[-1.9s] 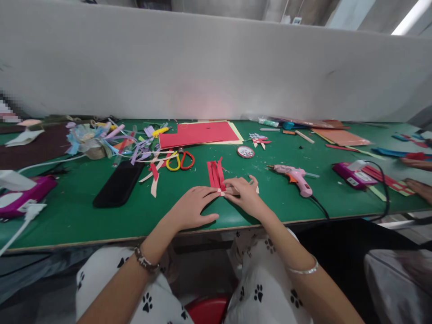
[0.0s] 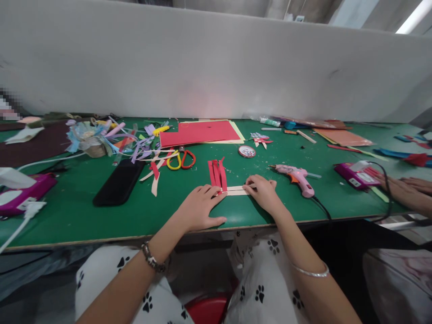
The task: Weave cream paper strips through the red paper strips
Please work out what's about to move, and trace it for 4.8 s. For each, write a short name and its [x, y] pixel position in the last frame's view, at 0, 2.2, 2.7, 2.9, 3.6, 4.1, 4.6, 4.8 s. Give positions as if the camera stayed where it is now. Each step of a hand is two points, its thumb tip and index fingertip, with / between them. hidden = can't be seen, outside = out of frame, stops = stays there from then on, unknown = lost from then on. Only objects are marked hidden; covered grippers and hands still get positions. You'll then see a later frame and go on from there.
long folded cream paper strip: [159, 162] [149, 157] [153, 151] [154, 149] [188, 134] [132, 128] [221, 166] [239, 197]
small red and cream strip scrap: [155, 176] [155, 176] [159, 166] [158, 168] [165, 168] [165, 172] stops
right hand: [245, 185]/[247, 189] [159, 161]/[159, 164] [163, 149]/[169, 155] [166, 146]/[172, 152] [201, 138]/[200, 145] [191, 148]/[187, 138] [221, 164]/[216, 161] [232, 176]/[230, 182]

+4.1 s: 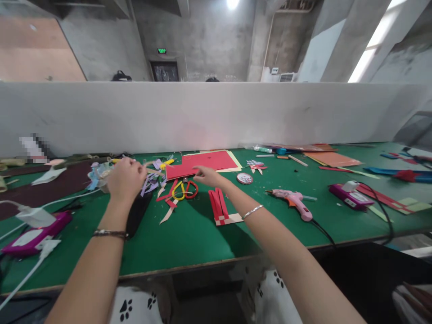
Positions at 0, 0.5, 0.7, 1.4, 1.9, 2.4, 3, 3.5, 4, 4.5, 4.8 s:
long folded cream paper strip: [147, 168] [219, 196] [233, 221] [255, 176] [267, 186] [250, 189] [249, 190] [247, 191] [246, 193] [242, 194] [243, 191]
left hand: [144, 166]/[141, 172] [218, 198]/[213, 205] [229, 201]/[223, 209] [238, 239]/[238, 221] [212, 203]/[214, 192] [210, 198]/[208, 192] [210, 196]/[209, 194] [212, 191]/[209, 195] [210, 190]/[214, 187] [209, 191]/[208, 194] [209, 191]/[207, 194]
right hand: [194, 180]/[191, 171] [219, 195]/[216, 192] [229, 204]/[229, 210] [267, 164]/[266, 169] [271, 168]/[271, 176] [244, 176]/[245, 182] [243, 176]/[245, 184] [241, 178]/[243, 184] [237, 180]/[238, 186] [235, 182]/[236, 186] [244, 175]/[243, 177]

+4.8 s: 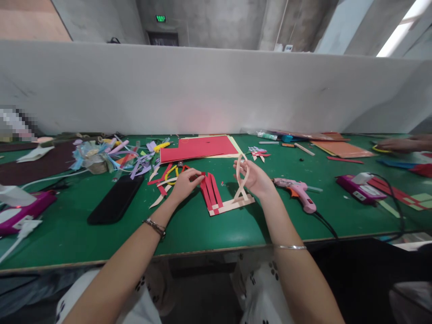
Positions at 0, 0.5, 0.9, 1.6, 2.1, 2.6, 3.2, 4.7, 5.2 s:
long folded cream paper strip: [242, 177] [247, 177] [241, 199] [238, 199] [250, 219] [249, 219] [238, 194] [213, 178] [209, 169]
right hand: [243, 160]/[243, 162] [246, 162]/[246, 167] [240, 198]/[243, 205] [239, 202]/[243, 210] [241, 225]/[240, 234] [239, 226]/[238, 233] [239, 198]/[235, 204] [204, 176]/[212, 182] [200, 172]/[201, 173]

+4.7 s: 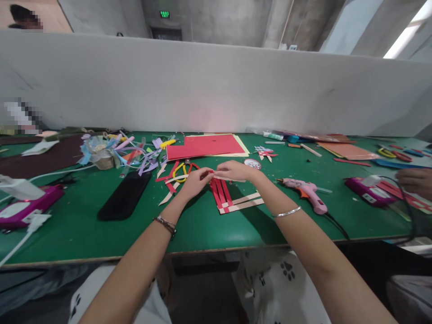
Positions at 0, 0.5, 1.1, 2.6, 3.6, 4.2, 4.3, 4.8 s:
long folded cream paper strip: [223, 176] [219, 167] [220, 178] [224, 190] [223, 182] [229, 185] [230, 183] [227, 180]
left hand: [213, 174]/[214, 175] [211, 174]/[212, 177] [213, 176]/[209, 186] [213, 186]/[213, 176] [222, 193]/[216, 194] [223, 191]/[219, 194] [222, 191]/[218, 194] [225, 189]/[215, 195]
right hand: [214, 175]/[221, 180] [209, 170]/[211, 171] [209, 165]/[211, 167] [234, 192]/[231, 189] [221, 179]/[219, 179] [239, 188]/[237, 183] [239, 191]/[237, 189] [233, 180]/[224, 171]

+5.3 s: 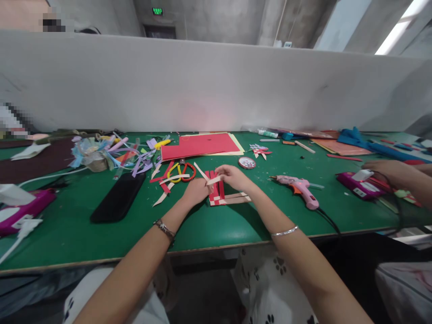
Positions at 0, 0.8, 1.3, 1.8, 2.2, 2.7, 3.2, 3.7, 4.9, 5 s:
long folded cream paper strip: [209, 179] [201, 175] [216, 187] [221, 193] [220, 191] [219, 181] [217, 182] [199, 175] [215, 177] [219, 182]
left hand: [210, 183]/[209, 195] [209, 178]/[211, 192] [211, 190]/[213, 194] [217, 194]/[214, 191] [217, 193]/[215, 190] [211, 190]/[214, 191] [213, 185]/[212, 192] [211, 179]/[210, 194] [213, 187]/[213, 192] [214, 188]/[214, 192]
right hand: [221, 175]/[215, 173] [220, 189]/[217, 189] [227, 205]/[212, 211] [228, 184]/[218, 183] [225, 182]/[224, 186] [227, 160]/[216, 156] [213, 171]/[212, 172] [221, 179]/[225, 178] [226, 184]/[226, 183] [226, 184]/[226, 182]

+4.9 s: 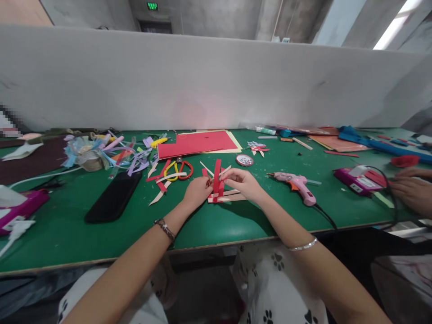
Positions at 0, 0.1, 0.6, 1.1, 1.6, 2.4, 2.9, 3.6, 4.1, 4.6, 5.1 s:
long folded cream paper strip: [212, 175] [216, 180] [215, 180] [219, 172] [209, 172] [207, 176] [211, 174] [209, 184] [201, 185] [202, 188] [203, 188]
left hand: [211, 185]/[210, 190] [211, 187]/[211, 190] [211, 184]/[211, 187] [211, 178]/[210, 191] [206, 175]/[206, 185] [203, 176]/[206, 183] [210, 183]/[210, 187] [216, 188]/[215, 190] [215, 188]/[215, 191] [215, 189]/[217, 192] [215, 192]/[216, 192]
right hand: [223, 182]/[223, 181] [223, 182]/[223, 180] [225, 178]/[226, 177] [225, 173]/[226, 172] [220, 171]/[220, 170] [220, 170]/[217, 171] [222, 171]/[215, 167] [219, 178]/[214, 179] [218, 180]/[214, 184] [227, 183]/[221, 183] [223, 183]/[220, 182]

